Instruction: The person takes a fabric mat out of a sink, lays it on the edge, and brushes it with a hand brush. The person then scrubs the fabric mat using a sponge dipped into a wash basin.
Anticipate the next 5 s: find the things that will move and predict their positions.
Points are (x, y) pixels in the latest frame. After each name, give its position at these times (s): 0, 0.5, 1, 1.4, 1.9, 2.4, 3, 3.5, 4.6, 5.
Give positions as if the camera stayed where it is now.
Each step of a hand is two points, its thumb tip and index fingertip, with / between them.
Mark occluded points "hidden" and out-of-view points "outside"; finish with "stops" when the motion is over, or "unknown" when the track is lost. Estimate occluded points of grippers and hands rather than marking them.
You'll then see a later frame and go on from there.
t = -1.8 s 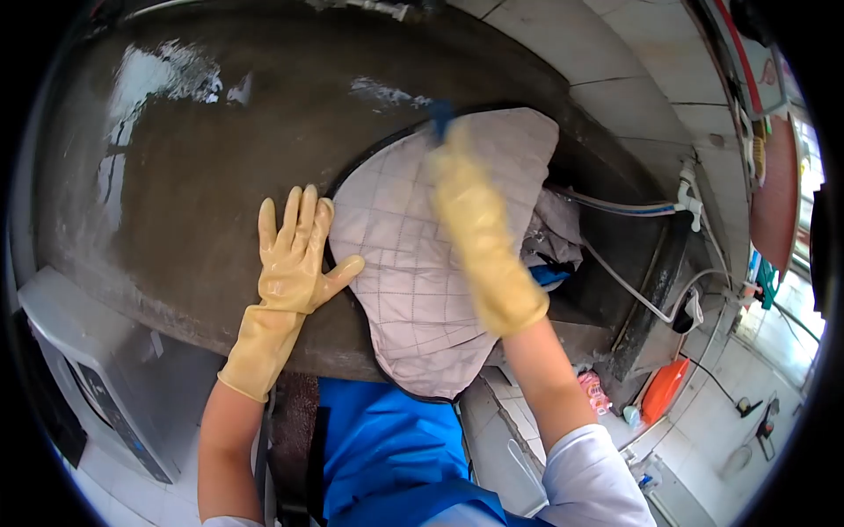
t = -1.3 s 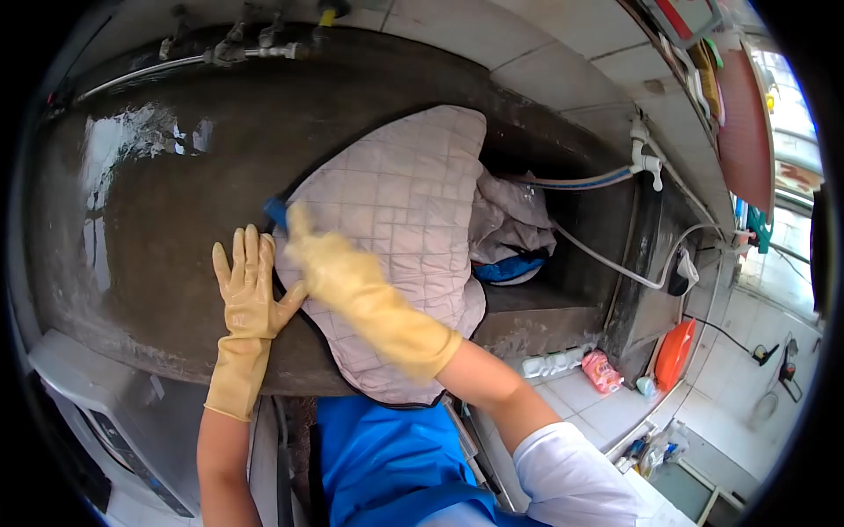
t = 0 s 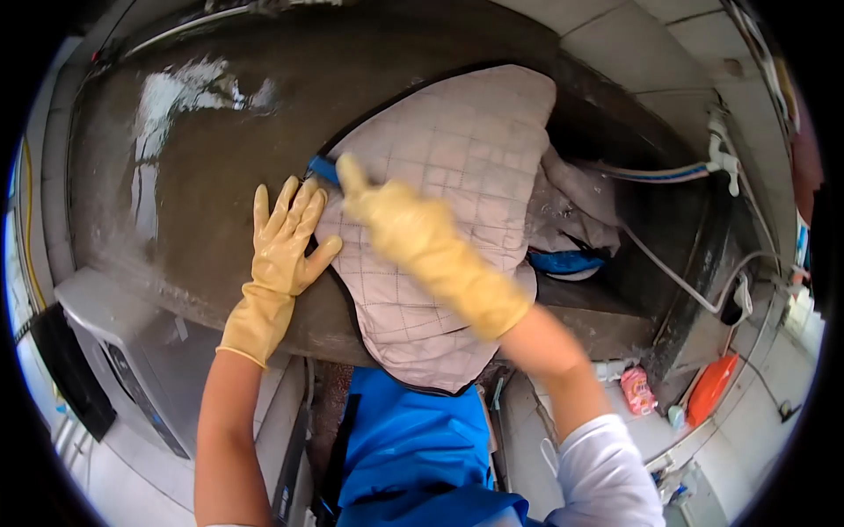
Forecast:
blue-handled hand brush: (330, 173) (554, 77) (619, 171) (676, 260) hidden hidden hidden hidden hidden hidden
orange scrub brush with green bristles: hidden hidden hidden hidden hidden hidden hidden (449, 258) (515, 305) (493, 328)
left hand: (335, 238)/(324, 194) (334, 238)/(324, 193) (329, 236)/(321, 191) (374, 173)/(342, 133) (382, 166)/(348, 134) (385, 169)/(345, 139) (392, 166)/(350, 137) (381, 166)/(355, 135) (322, 248)/(307, 181) (138, 169)/(130, 126)
right hand: (371, 200)/(366, 159) (518, 116)/(525, 94) (625, 180)/(640, 174) (689, 294)/(695, 263) unknown

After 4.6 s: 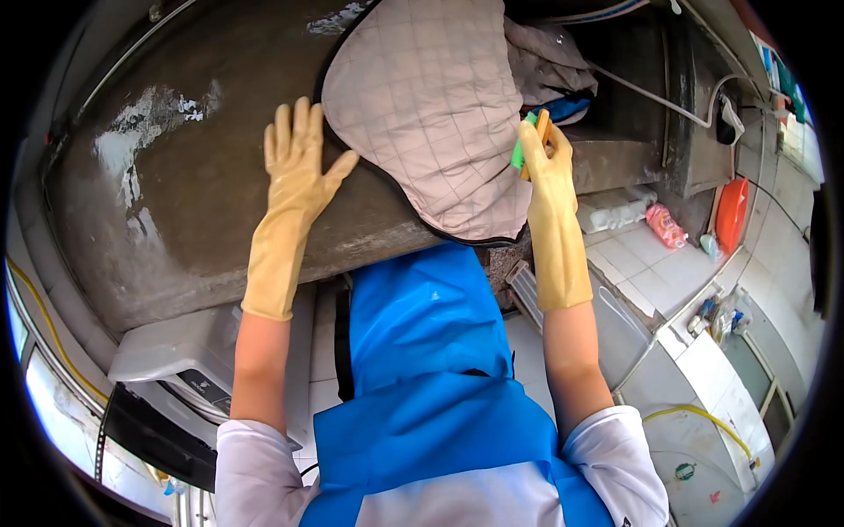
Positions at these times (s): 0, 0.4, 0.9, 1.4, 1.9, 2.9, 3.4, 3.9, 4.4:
orange scrub brush with green bristles: (531, 142) (524, 159) (623, 166) (621, 343) (586, 338) (622, 324) (622, 193) (616, 170) (588, 138)
light blue plastic basin: hidden hidden hidden hidden hidden (599, 180) (622, 193) (612, 182) (612, 182)
left hand: (350, 155)/(315, 103) (158, 155)/(128, 135) unknown
right hand: (522, 124)/(547, 124) (532, 139)/(527, 150) (658, 167)/(638, 153) (643, 358)/(632, 343) (606, 347)/(598, 346) (642, 328)/(630, 319) (626, 208)/(639, 189) (619, 179)/(632, 176) (603, 146)/(617, 134)

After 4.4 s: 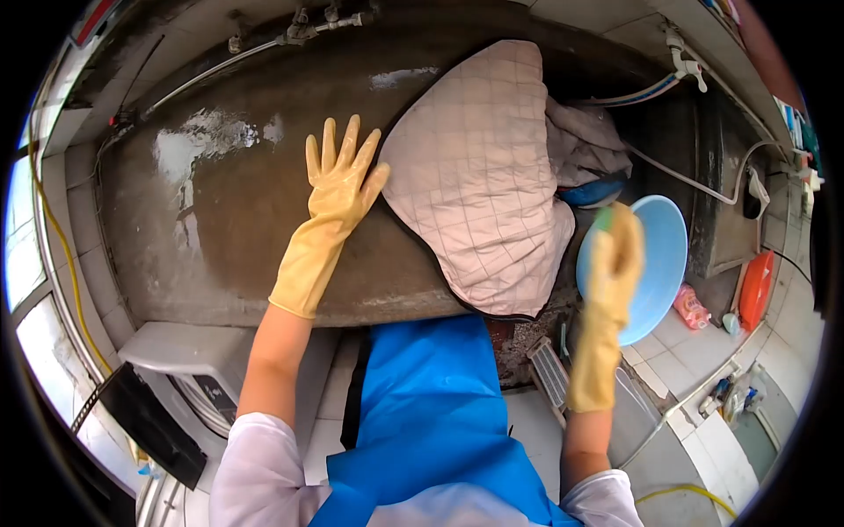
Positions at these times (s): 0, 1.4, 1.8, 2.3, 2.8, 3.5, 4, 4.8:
orange scrub brush with green bristles: (611, 224) (396, 141) (473, 50) (389, 127) (501, 42) (458, 64) (403, 201) (439, 162)
right hand: (621, 233)/(636, 221) (385, 142)/(411, 125) (428, 91)/(442, 63) (401, 126)/(412, 102) (469, 66)/(483, 48) (411, 126)/(419, 95) (398, 226)/(396, 184) (429, 174)/(449, 140)

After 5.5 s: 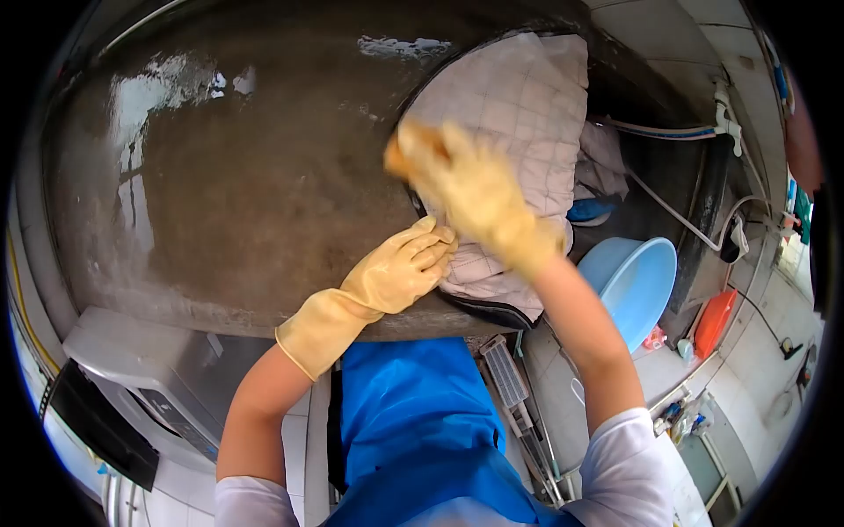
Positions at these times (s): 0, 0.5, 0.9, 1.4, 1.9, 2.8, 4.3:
pale pink quilted fabric mat: (514, 145) (515, 146) (507, 144) (542, 116) (570, 110) (566, 106) (541, 106)
orange scrub brush with green bristles: (413, 152) (405, 129) (403, 175) (423, 101) (419, 81) (534, 38) (409, 120)
left hand: (437, 272)/(443, 257) (442, 268)/(449, 252) (435, 272)/(442, 258) (393, 174)/(410, 156) (390, 173)/(403, 163) (390, 175)/(407, 166) (388, 184)/(402, 167)
right hand: (419, 168)/(411, 121) (413, 153)/(422, 105) (401, 167)/(399, 125) (427, 104)/(446, 92) (425, 96)/(441, 74) (505, 70)/(518, 47) (414, 130)/(416, 94)

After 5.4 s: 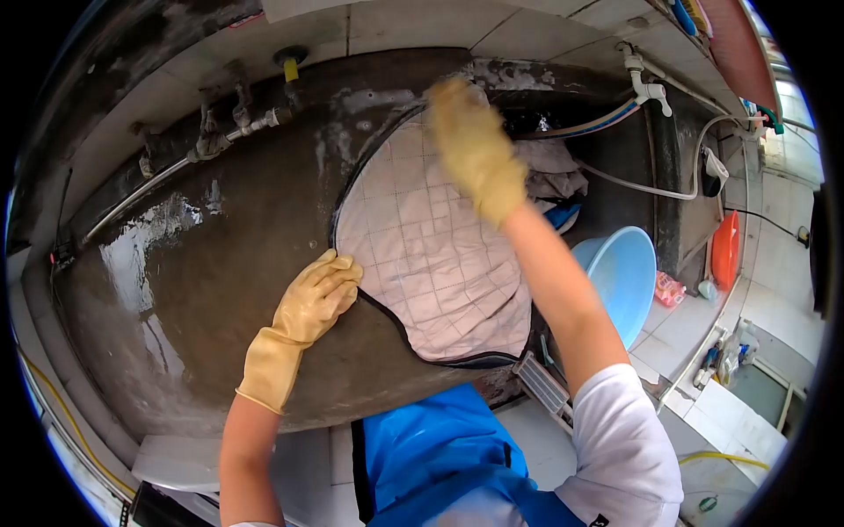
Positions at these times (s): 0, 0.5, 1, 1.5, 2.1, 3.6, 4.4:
pale pink quilted fabric mat: (438, 237) (450, 220) (447, 254) (437, 259) (434, 279) (444, 257) (447, 266)
orange scrub brush with green bristles: (450, 97) (355, 182) (524, 203) (517, 327) (504, 356) (401, 305) (458, 137)
left hand: (350, 289)/(354, 281) (351, 290)/(357, 280) (356, 287)/(365, 279) (461, 378)/(459, 351) (424, 391)/(437, 379) (417, 346)/(380, 291) (416, 348)/(381, 295)
right hand: (428, 122)/(432, 111) (374, 175)/(377, 145) (526, 215)/(539, 178) (518, 332)/(538, 303) (507, 361)/(519, 327) (417, 310)/(401, 282) (440, 188)/(432, 162)

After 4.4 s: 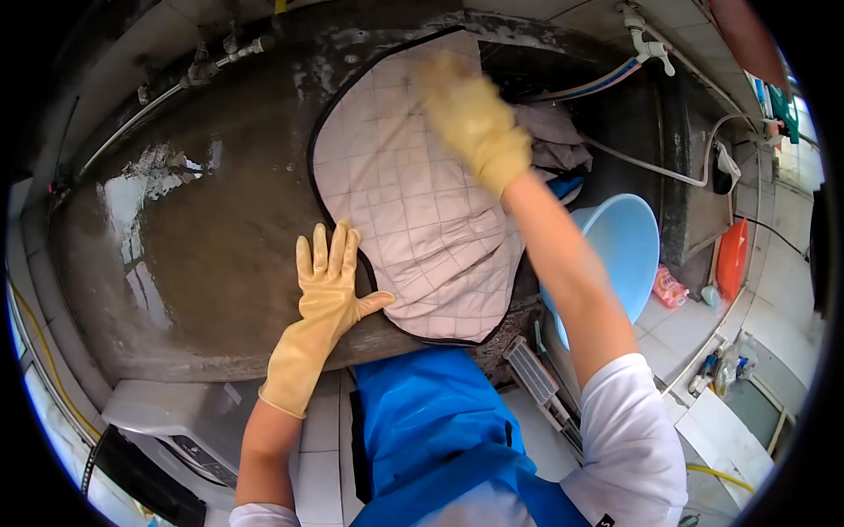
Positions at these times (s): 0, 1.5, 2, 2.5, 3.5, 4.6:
pale pink quilted fabric mat: (422, 204) (409, 180) (423, 183) (430, 171) (424, 200) (430, 215)
orange scrub brush with green bristles: (442, 74) (381, 61) (365, 69) (403, 55) (499, 297) hidden
left hand: (387, 298)/(350, 230) (321, 200)/(328, 184) (321, 201)/(332, 181) (321, 204)/(331, 182) (254, 219)/(251, 199) (308, 89)/(292, 86)
right hand: (421, 123)/(415, 98) (381, 73)/(388, 55) (360, 82)/(375, 61) (398, 77)/(403, 51) (479, 318)/(515, 259) (460, 342)/(470, 336)

